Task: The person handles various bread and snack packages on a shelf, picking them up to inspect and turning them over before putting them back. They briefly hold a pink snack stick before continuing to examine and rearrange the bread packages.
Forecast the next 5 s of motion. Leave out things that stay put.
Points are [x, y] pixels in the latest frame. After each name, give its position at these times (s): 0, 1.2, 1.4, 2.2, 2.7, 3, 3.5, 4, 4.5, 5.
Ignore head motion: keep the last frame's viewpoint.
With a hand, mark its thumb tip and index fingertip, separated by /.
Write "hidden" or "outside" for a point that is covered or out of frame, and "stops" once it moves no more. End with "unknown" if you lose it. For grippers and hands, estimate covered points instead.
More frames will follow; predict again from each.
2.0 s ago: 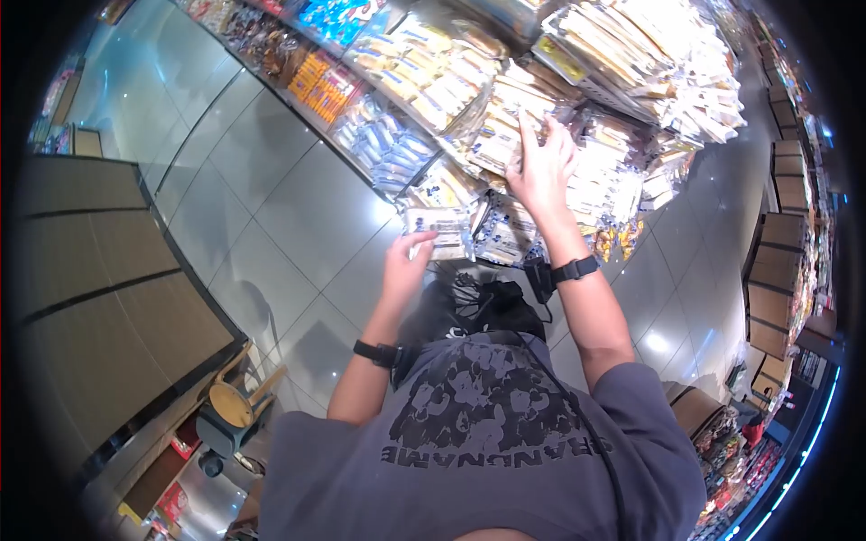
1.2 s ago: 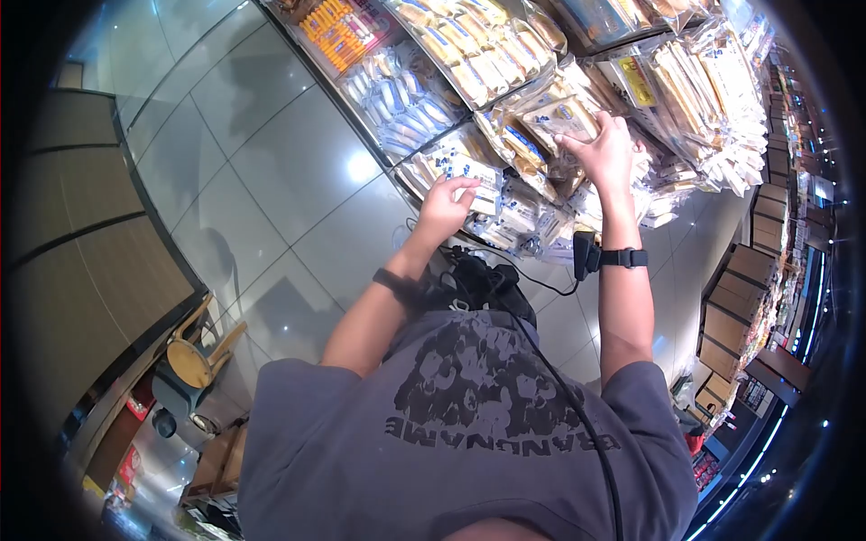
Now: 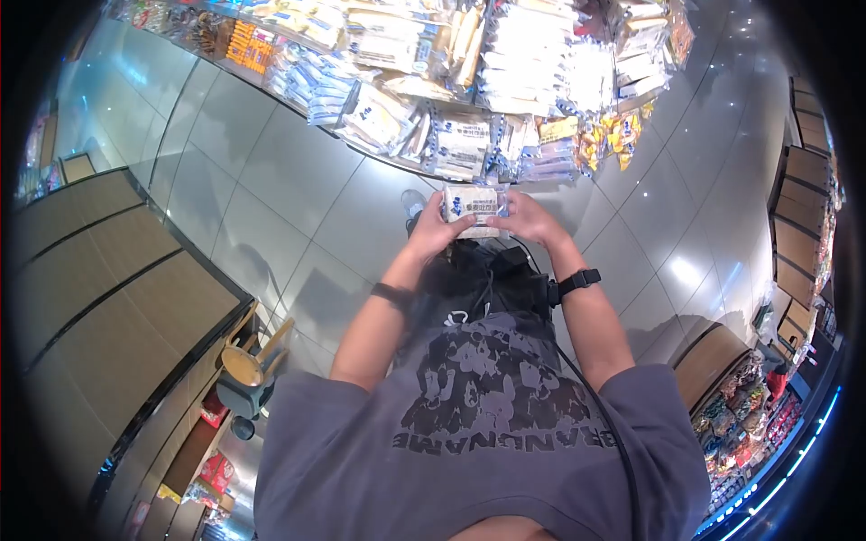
white toast packet with blue trim: [475, 207] [415, 246] [429, 248] [460, 196] [455, 188] [454, 187] [458, 190] [458, 190] [474, 171] [472, 127]
clear bread packet with blue checked edge: [507, 146] [503, 170] [503, 161] [488, 177] [488, 162] [489, 160] [489, 170] hidden hidden hidden
left hand: [472, 221]/[457, 190] [411, 251]/[407, 238] [424, 252]/[419, 236] [447, 206]/[453, 194] [442, 197]/[447, 187] [441, 195]/[446, 186] [447, 200]/[450, 181] [450, 201]/[449, 178] [449, 200]/[439, 172] [454, 183]/[455, 165]
right hand: [487, 218]/[486, 199] [492, 184]/[497, 180] [490, 190]/[494, 180] [492, 186]/[493, 174] [492, 173]/[492, 170] [492, 172]/[493, 170] [494, 185]/[491, 175] [487, 196]/[491, 185] [487, 190]/[499, 171] [489, 143]/[506, 132]

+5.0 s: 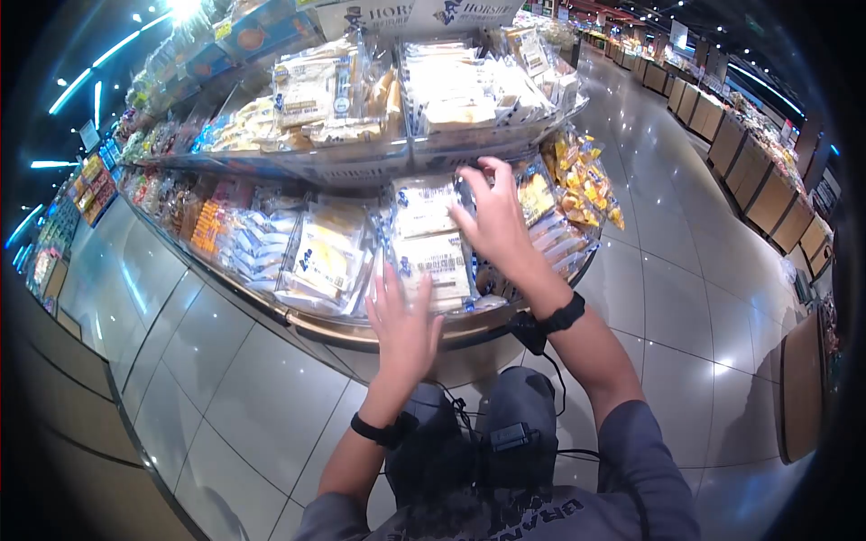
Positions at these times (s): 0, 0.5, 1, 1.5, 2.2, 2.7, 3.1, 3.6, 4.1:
cream square sandwich packet: [529, 51] [529, 51] [529, 51] [529, 51] [529, 51] [523, 52] [575, 26] [632, 95] [610, 92]
white sandwich packet with blue trim: hidden hidden hidden hidden hidden hidden [529, 19] [524, 31] [529, 42]
left hand: [437, 319]/[426, 276] [439, 321]/[428, 288] [424, 365]/[395, 332] [442, 360]/[407, 329] [468, 393]/[466, 367] [512, 337]/[500, 322] [591, 87]/[579, 86] [536, 43]/[533, 29] [544, 49]/[542, 34]
right hand: [454, 208]/[465, 172] [453, 280]/[450, 251] [523, 345]/[523, 316] [552, 354]/[557, 325] [603, 183]/[589, 144] [542, 45]/[523, 27] [592, 25]/[589, 15] [642, 87]/[645, 84] [623, 82]/[622, 79]

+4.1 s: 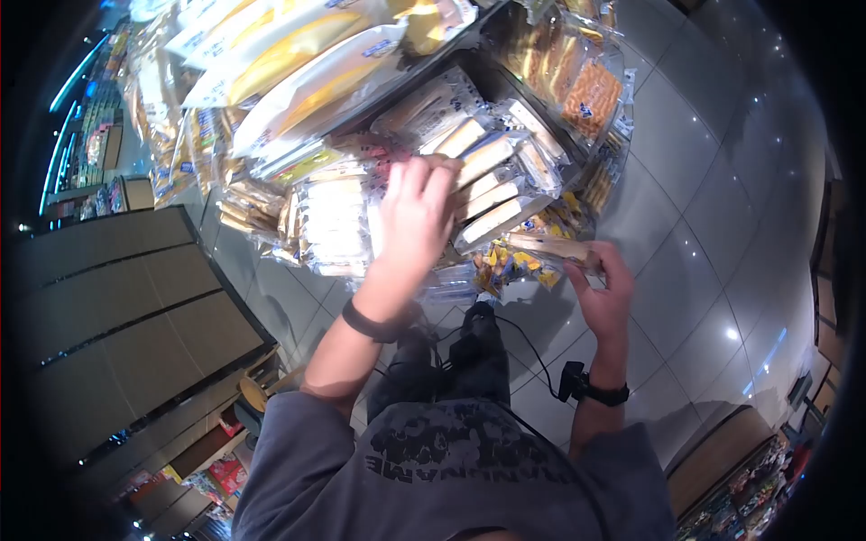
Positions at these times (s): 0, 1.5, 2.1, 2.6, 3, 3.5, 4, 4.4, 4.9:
cream square sandwich packet: [551, 249] [459, 305] [473, 301] [492, 282] [415, 295] [262, 333] [221, 319] [246, 253] [233, 252]
clear-wrapped sandwich bread: [539, 168] [533, 149] [534, 158] [532, 158] hidden hidden hidden hidden hidden
left hand: [448, 197]/[458, 166] [435, 309]/[428, 276] [458, 309]/[459, 277] [470, 283]/[469, 252] [401, 303]/[398, 274] [247, 341]/[255, 320] [221, 324]/[222, 298] [248, 268]/[242, 237] [246, 264]/[248, 256]
right hand: [566, 265]/[585, 249] [541, 155]/[550, 145] [532, 192]/[524, 169] [544, 223]/[546, 196] [454, 310]/[456, 281] [279, 332]/[286, 312] [226, 326]/[231, 304] [261, 245]/[254, 227] [246, 268]/[228, 249]

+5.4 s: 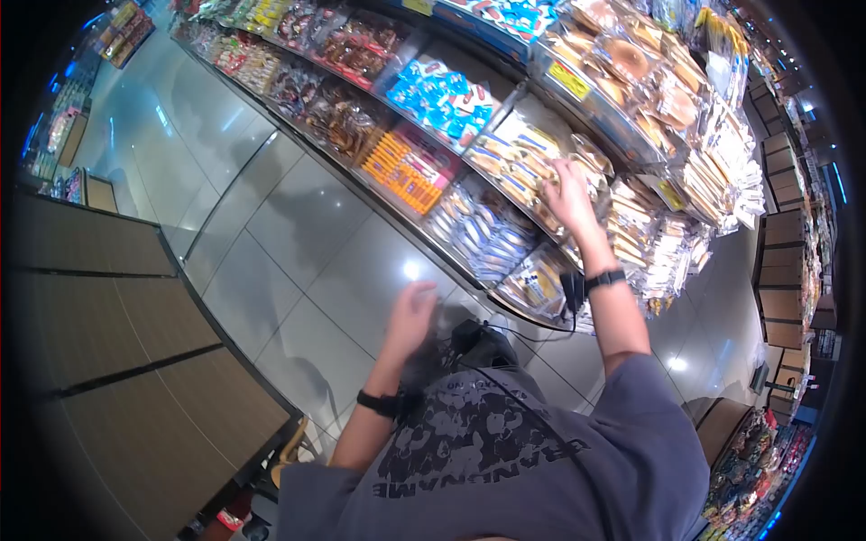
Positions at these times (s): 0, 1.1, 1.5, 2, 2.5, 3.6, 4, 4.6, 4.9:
left hand: [429, 296]/[430, 286] [395, 170]/[403, 168] [464, 143]/[478, 136] [505, 130]/[522, 134] [504, 132]/[522, 131] [390, 225]/[400, 219] [354, 253]/[364, 245] [389, 262]/[409, 251] [384, 271]/[400, 263]
right hand: [545, 181]/[548, 161] [584, 153]/[600, 142] [589, 147]/[596, 143] [561, 150]/[567, 148] [577, 155]/[582, 147] [494, 274]/[497, 268] [458, 315]/[465, 306] [505, 375]/[513, 366] [501, 381]/[505, 371]

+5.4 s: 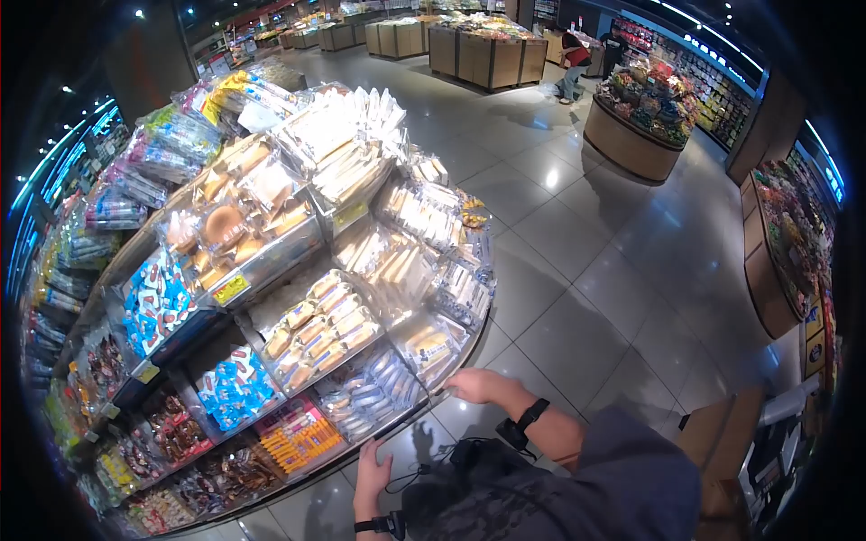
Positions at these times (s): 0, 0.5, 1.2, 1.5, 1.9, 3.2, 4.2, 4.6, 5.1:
round brown pastry in clear wrapper: hidden hidden [364, 356] [364, 356] [364, 356] [364, 356] [365, 350] [368, 359] [391, 398]
left hand: [391, 458]/[382, 442] [389, 420]/[373, 402] [387, 420]/[377, 408] [390, 417]/[382, 408] [397, 404]/[395, 395] [399, 401]/[397, 397] [370, 374]/[364, 367] [366, 375]/[355, 366] [387, 410]/[368, 396]
right hand: [455, 398]/[445, 389] [429, 398]/[418, 389] [411, 395]/[408, 391] [409, 389]/[407, 388] [410, 399]/[407, 392] [413, 390]/[411, 391] [377, 347]/[374, 342] [387, 357]/[381, 356] [415, 407]/[405, 407]

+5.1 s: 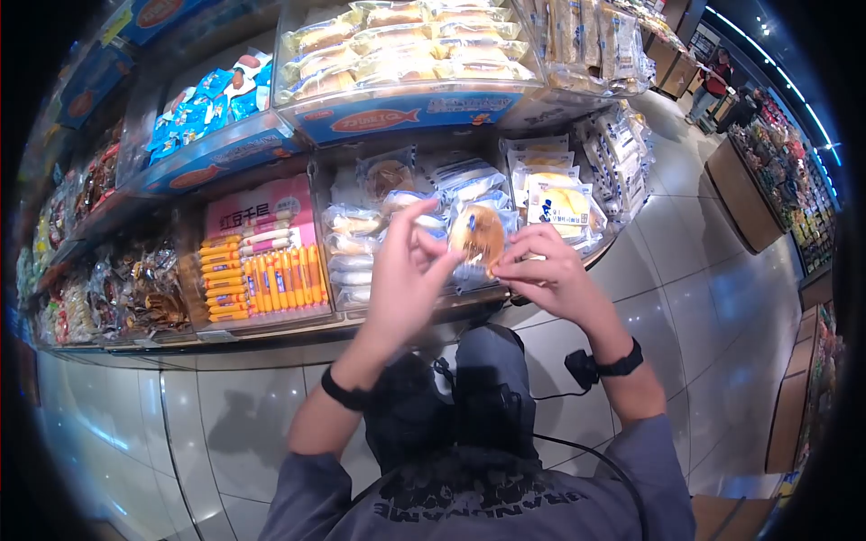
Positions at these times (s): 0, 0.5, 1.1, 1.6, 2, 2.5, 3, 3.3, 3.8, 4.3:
round brown pastry in clear wrapper: [478, 237] [505, 323] [658, 322] [687, 352] [701, 379] [722, 398] [632, 337] [486, 345] [494, 323] [504, 323]
left hand: [460, 256]/[435, 204] [482, 324]/[485, 305] [432, 245]/[451, 221] [354, 233]/[370, 205] [358, 231]/[376, 198] [268, 228]/[293, 184] [536, 353]/[541, 295] [493, 368]/[495, 342] [468, 350]/[467, 323] [467, 348]/[471, 329]
right hand: [510, 285]/[495, 270] [521, 323]/[504, 288] [677, 321]/[666, 303] [706, 360]/[699, 341] [713, 395]/[710, 377] [729, 415]/[729, 391] [663, 331]/[645, 313] [515, 337]/[502, 322] [526, 309]/[514, 311] [534, 308]/[520, 310]

